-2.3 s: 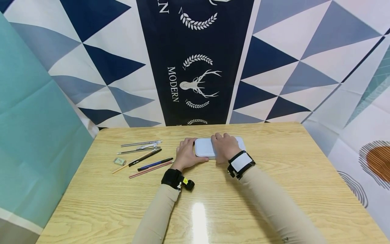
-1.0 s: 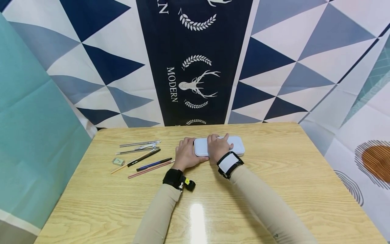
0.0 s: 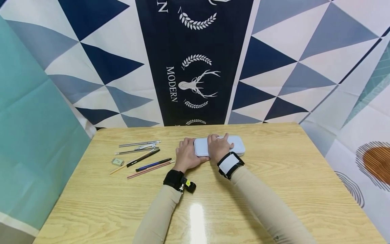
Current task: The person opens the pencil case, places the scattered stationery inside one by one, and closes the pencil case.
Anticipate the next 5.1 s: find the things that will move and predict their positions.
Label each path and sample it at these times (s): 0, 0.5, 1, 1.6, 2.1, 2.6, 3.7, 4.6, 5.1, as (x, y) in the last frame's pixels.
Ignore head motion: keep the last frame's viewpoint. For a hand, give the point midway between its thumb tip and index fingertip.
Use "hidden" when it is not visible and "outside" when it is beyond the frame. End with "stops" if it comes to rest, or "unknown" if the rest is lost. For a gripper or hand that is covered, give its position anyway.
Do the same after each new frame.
light blue pencil case: (219, 147) (219, 147) (219, 148) (218, 148) (219, 146) (218, 144) (217, 139) stops
right hand: (218, 146) (217, 146) (219, 146) (222, 147) (223, 135) (223, 131) (218, 123) (215, 126) (216, 126)

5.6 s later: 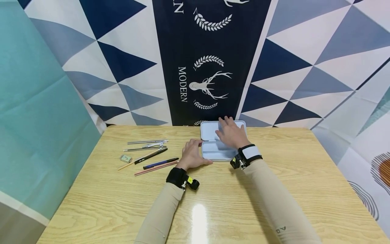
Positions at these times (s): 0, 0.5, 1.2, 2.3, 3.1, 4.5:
right hand: (225, 124) (229, 124) (249, 122) (253, 124) (254, 138) (254, 145)

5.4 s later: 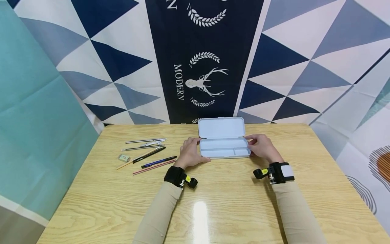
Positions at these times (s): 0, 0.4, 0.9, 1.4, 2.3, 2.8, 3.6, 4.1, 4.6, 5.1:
left hand: (212, 149) (212, 148) (212, 149) (212, 148) (212, 146) (213, 140) (210, 143) (204, 142) (198, 137) (186, 133)

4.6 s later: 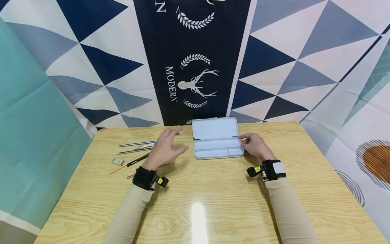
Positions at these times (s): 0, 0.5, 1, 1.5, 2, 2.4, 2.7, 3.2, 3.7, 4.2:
left hand: (191, 138) (179, 134) (159, 131) (147, 134) (150, 141) (150, 144) stops

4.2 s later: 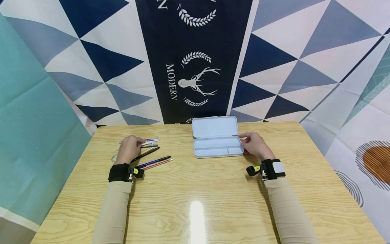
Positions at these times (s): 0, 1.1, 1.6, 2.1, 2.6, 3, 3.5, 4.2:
white pen: (144, 143) (145, 143) (144, 143) (144, 140) (144, 136) (144, 133) (145, 132) (148, 133)
left hand: (149, 143) (148, 144) (147, 144) (148, 141) (148, 136) (147, 134) stops

